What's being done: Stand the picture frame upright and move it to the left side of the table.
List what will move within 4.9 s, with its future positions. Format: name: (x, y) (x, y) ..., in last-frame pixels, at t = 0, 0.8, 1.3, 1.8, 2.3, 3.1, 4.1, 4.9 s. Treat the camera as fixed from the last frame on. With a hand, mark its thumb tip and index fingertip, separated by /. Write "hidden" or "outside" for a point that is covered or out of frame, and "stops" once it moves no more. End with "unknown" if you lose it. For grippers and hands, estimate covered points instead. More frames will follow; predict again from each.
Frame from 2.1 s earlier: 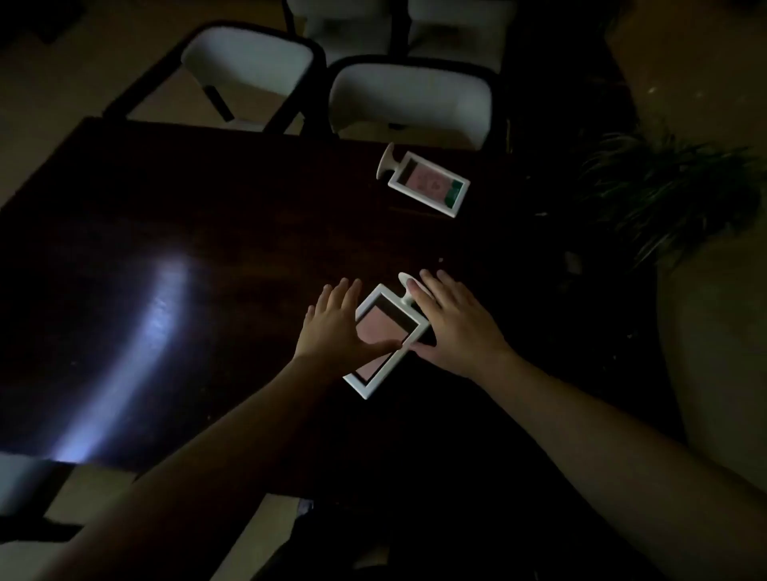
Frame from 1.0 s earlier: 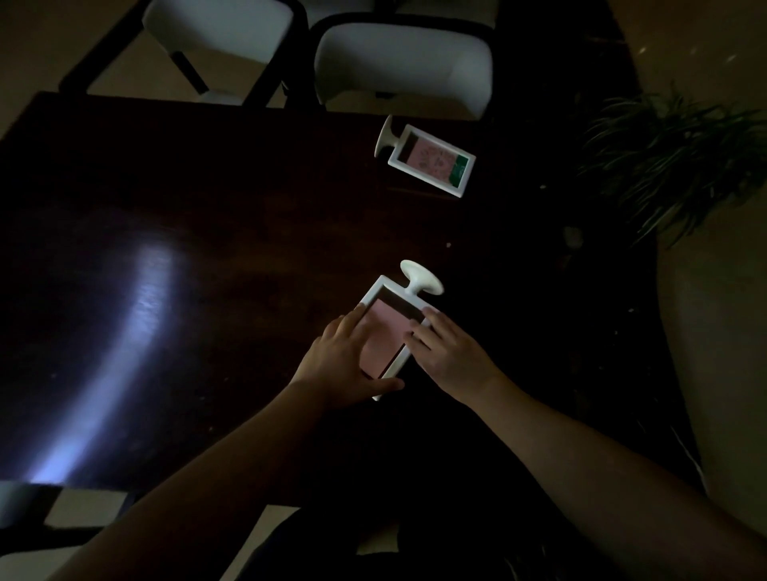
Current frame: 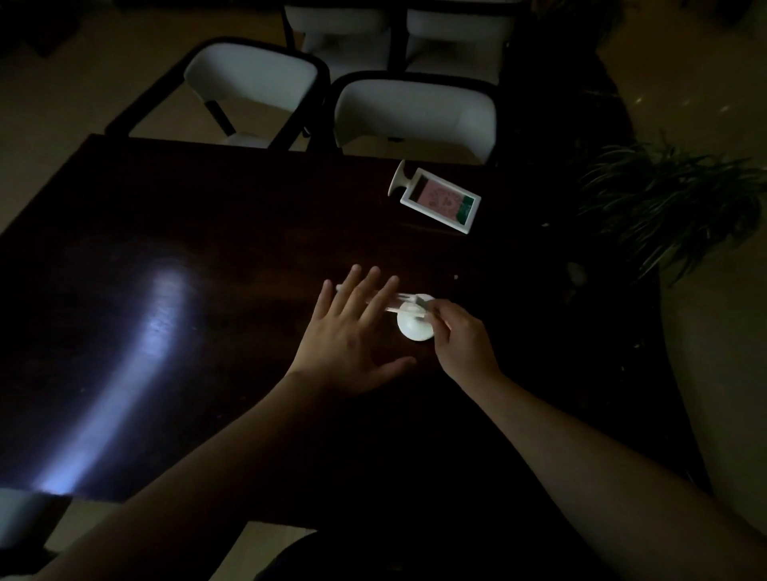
white picture frame with pink card: (395, 302) (430, 291) (424, 292) (423, 291) (423, 291) (360, 312) (186, 351) (85, 322)
left hand: (416, 357)/(391, 274) (447, 335)/(439, 256) (409, 364)/(375, 295) (417, 386)/(404, 329) (417, 383)/(409, 332) (374, 391)/(359, 356) (187, 438)/(187, 394) (96, 396)/(93, 360)
right hand: (432, 315)/(426, 307) (453, 312)/(453, 296) (438, 352)/(456, 315) (424, 366)/(428, 330) (434, 363)/(428, 328) (387, 379)/(379, 346) (211, 427)/(206, 392) (117, 389)/(111, 359)

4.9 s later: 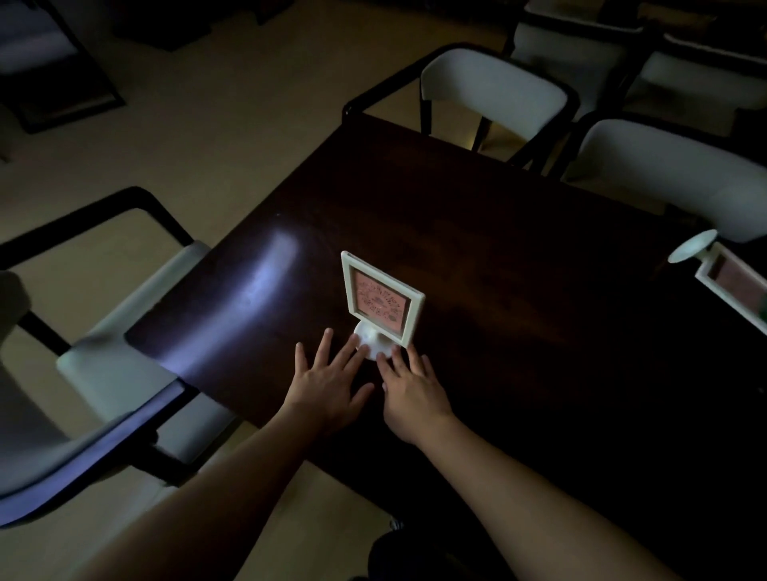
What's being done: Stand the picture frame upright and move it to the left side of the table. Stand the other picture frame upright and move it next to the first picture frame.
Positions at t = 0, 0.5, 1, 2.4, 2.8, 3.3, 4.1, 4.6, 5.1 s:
white picture frame with pink card: (380, 304) (353, 261) (323, 208) (314, 171) (309, 188) stops
left hand: (374, 383)/(365, 341) (347, 327)/(340, 295) (304, 266)/(306, 241) (293, 225)/(293, 201) (331, 249)/(336, 216) (491, 380)/(497, 314) (657, 397)/(657, 325) (630, 359)/(623, 302) (633, 356)/(613, 304)
right hand: (387, 382)/(381, 346) (359, 337)/(355, 298) (319, 280)/(319, 246) (307, 243)/(316, 214) (356, 274)/(378, 240) (515, 410)/(565, 371) (725, 429)/outside (732, 345)/outside (725, 316)/(751, 259)

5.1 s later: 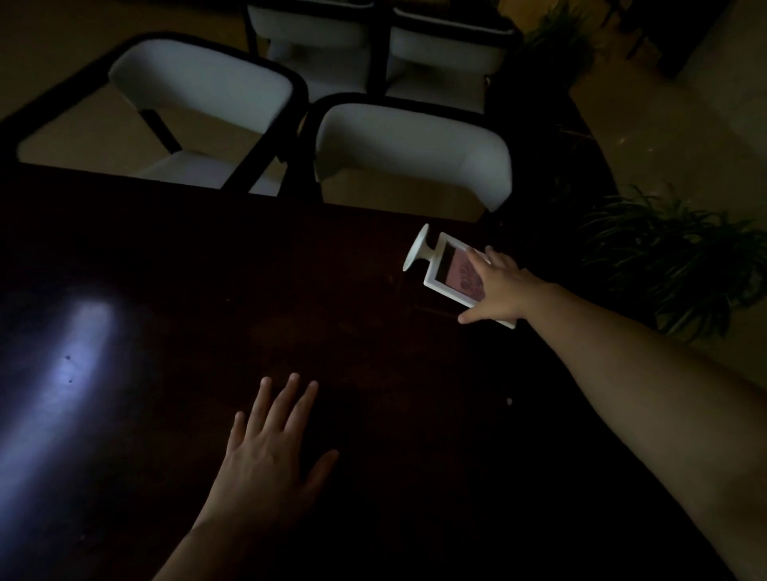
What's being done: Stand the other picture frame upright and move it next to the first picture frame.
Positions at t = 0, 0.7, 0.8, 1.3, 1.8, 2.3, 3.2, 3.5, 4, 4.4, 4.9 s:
white picture frame with pink and green card: (467, 278) (397, 330) (387, 335) (338, 329) (296, 357) (280, 380) (284, 374) (272, 375) (205, 378) (130, 380) (38, 372)
left hand: (335, 453)/(307, 377) (353, 423)/(333, 337) (350, 426)/(334, 342) (309, 468)/(295, 387) (300, 498)/(282, 419) (282, 508)/(261, 429) (249, 518)/(247, 439) (251, 528)/(243, 448) (185, 531)/(188, 449) (89, 539)/(107, 450) outside/(18, 439)
right hand: (461, 321)/(470, 245) (428, 376)/(381, 285) (421, 377)/(364, 289) (377, 346)/(282, 307) (297, 404)/(215, 371) (295, 523)/(254, 449) (306, 520)/(288, 436) (306, 519)/(282, 438) (249, 516)/(215, 444) (164, 526)/(135, 447) (63, 523)/(45, 440)

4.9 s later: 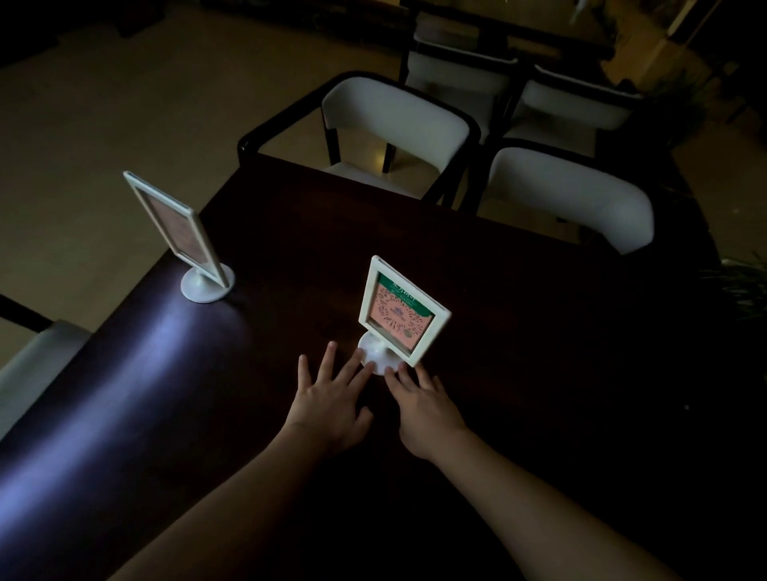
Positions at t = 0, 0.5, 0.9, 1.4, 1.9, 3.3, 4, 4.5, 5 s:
white picture frame with pink card: (180, 234) (180, 234) (180, 234) (180, 234) (180, 234) (190, 242) stops
white picture frame with pink and green card: (399, 315) (348, 295) (314, 275) (282, 257) (273, 254) (274, 255) (280, 259) stops
left hand: (371, 406)/(371, 356) (317, 383)/(319, 335) (283, 363)/(287, 317) (252, 344)/(257, 300) (237, 344)/(236, 301) (152, 193)/(183, 185) (159, 188)/(185, 192) stops
right hand: (402, 416)/(388, 361) (348, 395)/(336, 340) (314, 376)/(304, 324) (280, 359)/(276, 308) (276, 363)/(273, 315) (248, 213)/(250, 208) (259, 218)/(245, 210) (262, 220)/(249, 211) (258, 225)/(250, 211)

